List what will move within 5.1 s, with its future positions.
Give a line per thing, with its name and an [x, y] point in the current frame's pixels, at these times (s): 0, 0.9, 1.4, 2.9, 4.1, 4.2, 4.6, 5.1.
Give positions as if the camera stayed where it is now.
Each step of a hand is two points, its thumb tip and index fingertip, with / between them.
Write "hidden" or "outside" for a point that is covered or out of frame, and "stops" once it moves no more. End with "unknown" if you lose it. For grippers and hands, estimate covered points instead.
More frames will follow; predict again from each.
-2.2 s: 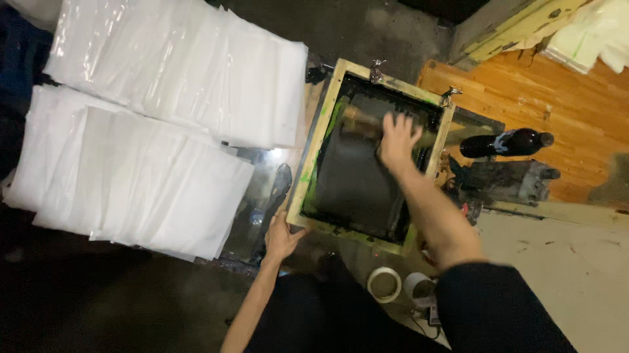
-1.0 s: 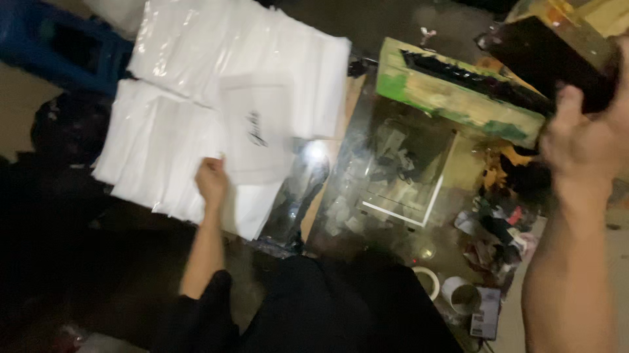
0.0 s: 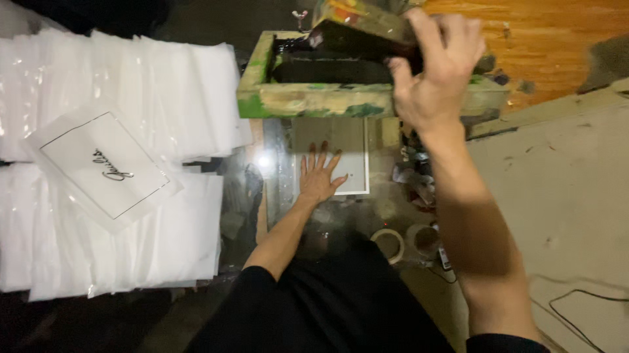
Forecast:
wooden squeegee: [378, 32] [365, 70] [368, 82] [335, 92] outside outside outside outside
wooden screen printing frame: [359, 76] [354, 97] [348, 101] [329, 129] [345, 53] [359, 44] [332, 59] [353, 42]
frosted plastic bag: [329, 152] [327, 153] [332, 161] hidden [216, 157] [169, 165] [88, 183] [88, 183]
left hand: [346, 176]/[340, 154] [326, 181]/[313, 150] [319, 179]/[301, 149] [289, 219]/[275, 218] [181, 183]/[185, 190] [131, 199]/[135, 205] [188, 140]/[159, 120] [305, 168]/[300, 147]
right hand: [391, 57]/[410, 18] [387, 95]/[391, 61] [396, 104]/[397, 69] [336, 106]/[334, 83] [416, 3]/outside [436, 28]/[426, 5] [404, 11]/outside outside

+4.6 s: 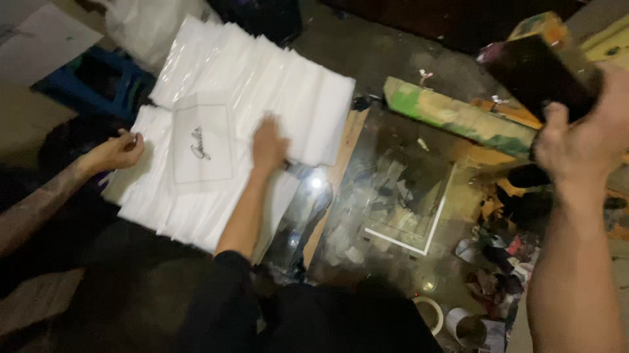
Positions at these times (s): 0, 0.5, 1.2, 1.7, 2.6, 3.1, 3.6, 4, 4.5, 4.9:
wooden squeegee: [545, 71] [552, 63] [539, 72] [537, 77] [419, 191] [405, 216] [413, 202] [514, 154] [575, 76] [569, 72]
wooden screen printing frame: [467, 123] [499, 116] [511, 127] [508, 133] [414, 177] [414, 171] [416, 171] [466, 152] [476, 120] [477, 122]
frosted plastic bag: hidden [378, 175] [409, 188] [413, 189] hidden hidden hidden [412, 199] [313, 179] [203, 153]
left hand: [287, 141]/[273, 116] [377, 205]/[379, 184] [415, 227]/[413, 194] [420, 228]/[417, 192] [355, 242]/[343, 231] [353, 239]/[332, 231] [354, 240]/[335, 235] [372, 183]/[371, 168] [273, 193]/[272, 200] [195, 156]/[174, 157]
right hand: [559, 107]/[585, 70] [555, 94]/[601, 54] [543, 106]/[593, 58] [537, 111]/[583, 68] [418, 202]/[417, 182] [404, 224]/[401, 211] [408, 217]/[411, 193] [524, 185]/[542, 153] [583, 110]/[596, 76] [577, 115]/[614, 74]

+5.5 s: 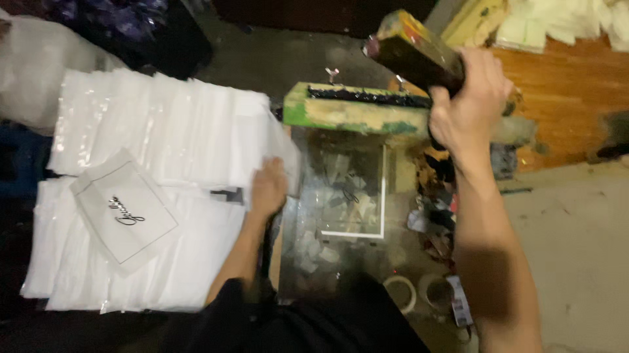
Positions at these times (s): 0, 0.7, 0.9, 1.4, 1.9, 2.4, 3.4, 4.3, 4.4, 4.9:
wooden squeegee: [425, 56] [414, 65] [414, 69] [363, 186] [356, 159] [353, 227] [407, 119] [425, 47] stops
wooden screen printing frame: [393, 111] [393, 119] [394, 122] [348, 173] [343, 176] [344, 172] [379, 137] [375, 107] [378, 106] [395, 104]
frosted plastic bag: [270, 155] [346, 184] [346, 184] hidden hidden hidden [146, 202] stops
left hand: [283, 177]/[280, 160] [367, 224]/[352, 190] [367, 223]/[352, 189] [313, 253]/[291, 227] [313, 254]/[299, 237] [305, 250]/[286, 251] [309, 181]/[309, 171] [195, 183]/[177, 168] [246, 172]/[230, 146] [346, 208]/[329, 185]
right hand: [437, 93]/[452, 57] [425, 104]/[441, 62] [427, 105]/[442, 66] [366, 196]/[360, 183] [353, 170]/[351, 152] [356, 234]/[349, 221] [422, 155]/[427, 113] [439, 79]/[458, 50] [438, 86]/[455, 44] [438, 79]/[458, 37]

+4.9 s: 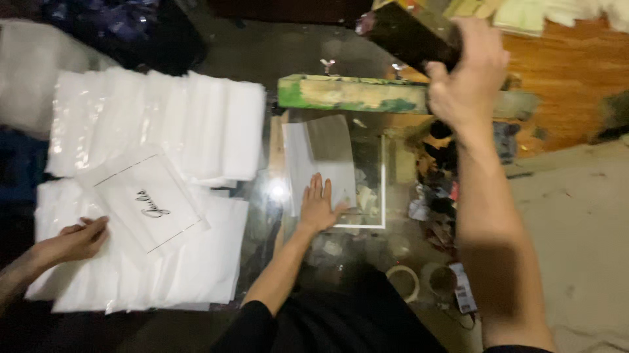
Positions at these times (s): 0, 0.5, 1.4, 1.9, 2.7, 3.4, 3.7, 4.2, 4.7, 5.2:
wooden squeegee: [418, 39] [403, 48] [356, 165] [350, 171] [350, 141] [391, 134] [404, 71] [415, 13] [409, 31] [393, 33]
wooden screen printing frame: [388, 96] [390, 104] [344, 165] [339, 170] [332, 167] [353, 140] [362, 114] [363, 84] [372, 92] [378, 93]
frosted plastic bag: [319, 165] [344, 178] hidden hidden hidden [332, 198] [342, 180] [148, 210] [142, 211] [142, 211]
left hand: [345, 202]/[327, 180] [359, 216]/[349, 192] [311, 246]/[297, 234] [306, 248]/[291, 242] [299, 243]/[280, 240] [311, 191]/[299, 172] [309, 197]/[305, 200] [120, 237]/[108, 246] [231, 142]/[228, 131] [358, 208]/[345, 182]
right hand: [430, 69]/[448, 26] [419, 80]/[431, 42] [355, 173]/[350, 161] [352, 184]/[348, 161] [352, 154]/[347, 128] [407, 162]/[416, 132] [424, 101]/[430, 62] [430, 47]/[440, 5] [423, 62]/[435, 27] [411, 68]/[425, 22]

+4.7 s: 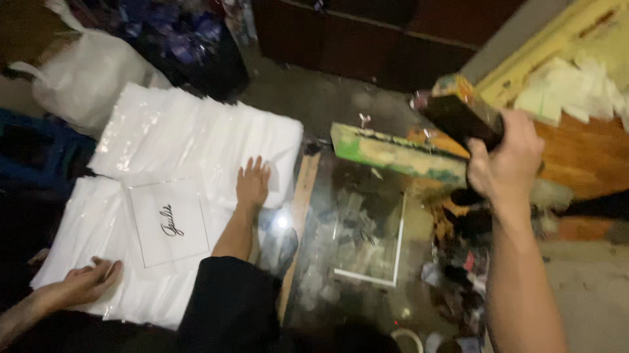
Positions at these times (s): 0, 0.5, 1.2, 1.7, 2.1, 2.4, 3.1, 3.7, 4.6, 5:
wooden squeegee: [467, 116] [454, 116] [452, 126] [387, 185] [376, 212] [366, 259] [378, 194] [412, 233] [479, 86] [470, 114]
wooden screen printing frame: [423, 159] [431, 162] [427, 173] [365, 222] [363, 217] [362, 221] [365, 214] [387, 199] [420, 133] [419, 157]
frosted plastic bag: hidden [359, 226] [367, 228] hidden hidden hidden hidden [364, 266] [169, 211] [152, 208]
left hand: [268, 172]/[267, 161] [377, 261]/[368, 232] [383, 254]/[368, 224] [318, 290]/[304, 280] [319, 287]/[301, 280] [317, 290]/[300, 281] [322, 284]/[298, 264] [335, 252]/[325, 239] [144, 241]/[123, 247] [269, 179]/[265, 161]
right hand: [475, 143]/[492, 117] [465, 147]/[486, 113] [464, 158]/[476, 128] [386, 194]/[380, 178] [379, 223]/[372, 208] [363, 271]/[362, 243] [376, 209]/[377, 184] [423, 256]/[427, 232] [496, 137]/[491, 118] [478, 147]/[501, 116]

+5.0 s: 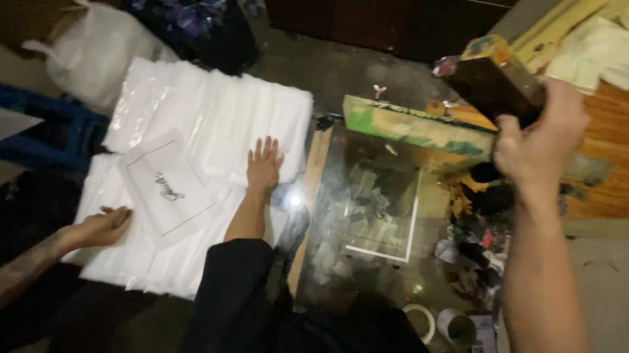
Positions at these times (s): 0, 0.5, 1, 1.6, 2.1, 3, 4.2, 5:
wooden squeegee: [496, 83] [495, 87] [479, 89] [411, 229] [396, 164] [396, 149] [506, 77] [493, 80]
wooden screen printing frame: [437, 132] [456, 137] [453, 139] [402, 179] [383, 193] [380, 188] [430, 129] [448, 133]
frosted plastic bag: hidden [365, 201] [380, 200] hidden hidden hidden [271, 190] [183, 166]
left hand: [281, 157]/[276, 140] [390, 238]/[382, 210] [398, 246]/[394, 213] [347, 251]/[334, 224] [332, 264]/[320, 253] [328, 258]/[311, 255] [236, 207]/[237, 213] [290, 161]/[296, 142]
right hand: [504, 120]/[532, 84] [505, 122]/[536, 83] [492, 126]/[519, 91] [425, 240]/[425, 224] [390, 178]/[394, 158] [393, 167]/[394, 143] [516, 108]/[532, 76] [504, 118]/[530, 84]

